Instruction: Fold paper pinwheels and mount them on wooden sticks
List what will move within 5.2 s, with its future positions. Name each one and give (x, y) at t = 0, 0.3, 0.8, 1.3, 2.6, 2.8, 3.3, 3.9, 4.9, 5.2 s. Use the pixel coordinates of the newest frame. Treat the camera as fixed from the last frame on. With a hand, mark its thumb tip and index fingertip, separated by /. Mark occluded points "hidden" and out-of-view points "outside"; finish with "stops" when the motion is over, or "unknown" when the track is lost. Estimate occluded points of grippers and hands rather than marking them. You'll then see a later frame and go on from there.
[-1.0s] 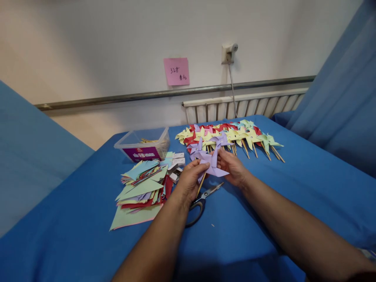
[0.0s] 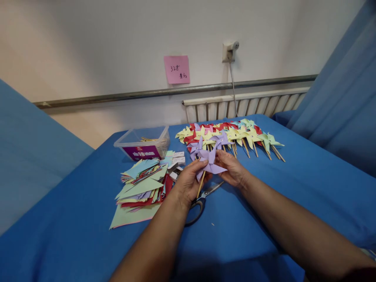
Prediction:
purple paper pinwheel on a wooden stick: (210, 164) (210, 165) (210, 165) (208, 159) (208, 158) (209, 158) (208, 159) (208, 160) (202, 160) (203, 161)
right hand: (216, 153)/(211, 155) (214, 156)/(213, 158) (215, 155)/(213, 158) (216, 153)/(214, 143) (212, 155)/(211, 153) (212, 156)/(210, 153) (211, 158)/(208, 153) (210, 160)/(207, 154) (203, 168)/(207, 155) (204, 166)/(209, 156)

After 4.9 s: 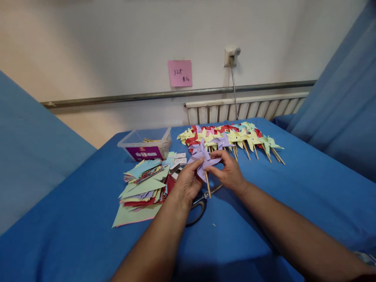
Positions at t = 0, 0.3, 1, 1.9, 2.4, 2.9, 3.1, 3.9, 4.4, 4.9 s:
purple paper pinwheel on a wooden stick: (204, 161) (206, 162) (205, 161) (204, 161) (205, 161) (203, 161) (202, 160) (201, 160) (198, 155) (198, 155)
left hand: (206, 159)/(206, 154) (207, 160)/(208, 156) (206, 159)/(207, 157) (206, 160)/(205, 156) (206, 160)/(206, 158) (205, 159)/(205, 157) (202, 158)/(200, 156) (203, 158)/(200, 157) (198, 155)/(193, 159) (198, 155)/(195, 157)
right hand: (205, 169)/(209, 156) (206, 167)/(211, 157) (209, 161)/(210, 163) (210, 158)/(212, 161) (205, 164)/(212, 162) (203, 167)/(210, 162) (207, 162)/(210, 159) (215, 153)/(216, 158) (197, 178)/(202, 177) (202, 177)/(206, 178)

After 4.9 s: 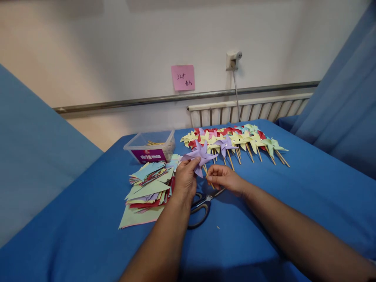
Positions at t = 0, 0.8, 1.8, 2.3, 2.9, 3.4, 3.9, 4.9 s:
purple paper pinwheel on a wooden stick: (202, 157) (201, 158) (200, 158) (201, 155) (213, 153) (246, 146) stops
left hand: (202, 157)/(198, 159) (190, 151)/(194, 155) (203, 158)/(200, 156) (201, 157)/(198, 155) (209, 157)/(207, 155) (211, 161)/(210, 159) (215, 164)/(214, 163) (218, 167)/(218, 166)
right hand: (206, 179)/(210, 179) (207, 176)/(209, 177) (205, 179)/(208, 179) (207, 176)/(210, 175) (215, 169)/(220, 172) (251, 160)/(251, 164) (249, 159)/(250, 163) (248, 159)/(251, 163)

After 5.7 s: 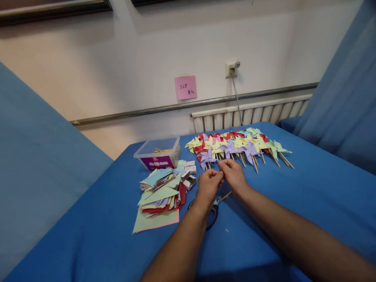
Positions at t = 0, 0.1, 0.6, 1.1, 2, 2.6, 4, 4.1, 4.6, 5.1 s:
light blue paper square: (157, 175) (157, 175) (157, 175) (157, 172) (191, 168) (214, 166) (209, 167) (209, 168) (203, 166) (206, 166)
left hand: (224, 173)/(222, 178) (224, 173)/(221, 180) (221, 171)/(218, 182) (171, 171)/(168, 169) unknown
right hand: (219, 162)/(221, 170) (217, 165)/(219, 171) (214, 173)/(216, 176) (211, 176)/(213, 180) (209, 178)/(211, 183) (223, 158)/(217, 165) (214, 172)/(216, 174) (214, 171)/(216, 171) (214, 180)/(209, 170) (214, 174)/(214, 176)

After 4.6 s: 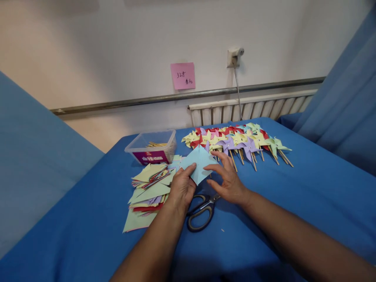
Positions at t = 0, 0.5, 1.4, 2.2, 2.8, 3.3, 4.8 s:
light blue paper square: (200, 164) (203, 164) (204, 166) (204, 165) (211, 178) (213, 166) (205, 167)
left hand: (199, 164)/(195, 159) (204, 165)/(202, 161) (210, 170)/(206, 165) (209, 169)/(206, 165) (211, 181)/(209, 173) (212, 170)/(208, 170) (209, 172)/(207, 172)
right hand: (211, 179)/(206, 169) (211, 172)/(211, 175) (214, 170)/(215, 174) (213, 170)/(214, 172) (211, 181)/(210, 168) (215, 166)/(217, 162) (213, 174)/(215, 177)

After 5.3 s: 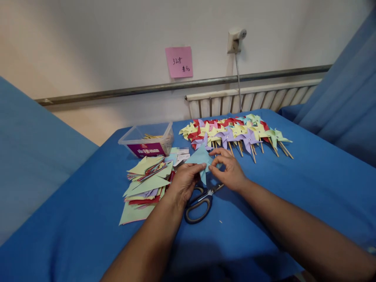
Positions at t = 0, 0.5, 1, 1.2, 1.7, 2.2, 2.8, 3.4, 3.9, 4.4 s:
light blue paper square: (202, 160) (202, 160) (202, 160) (202, 160) (207, 167) (210, 175) (210, 162) (204, 160) (201, 159) (205, 159)
left hand: (208, 165)/(201, 170) (209, 166)/(201, 171) (210, 166)/(203, 171) (210, 166)/(203, 171) (207, 171)/(204, 172) (209, 179)/(207, 179) (211, 164)/(207, 166) (203, 162)/(201, 161) (202, 161)/(199, 158) (208, 163)/(205, 163)
right hand: (210, 167)/(213, 170) (211, 167)/(213, 170) (211, 166)/(213, 170) (211, 166)/(213, 170) (214, 158)/(217, 148) (208, 177)/(209, 167) (210, 161)/(215, 157) (213, 162)/(217, 147) (205, 171)/(205, 170) (212, 164)/(214, 168)

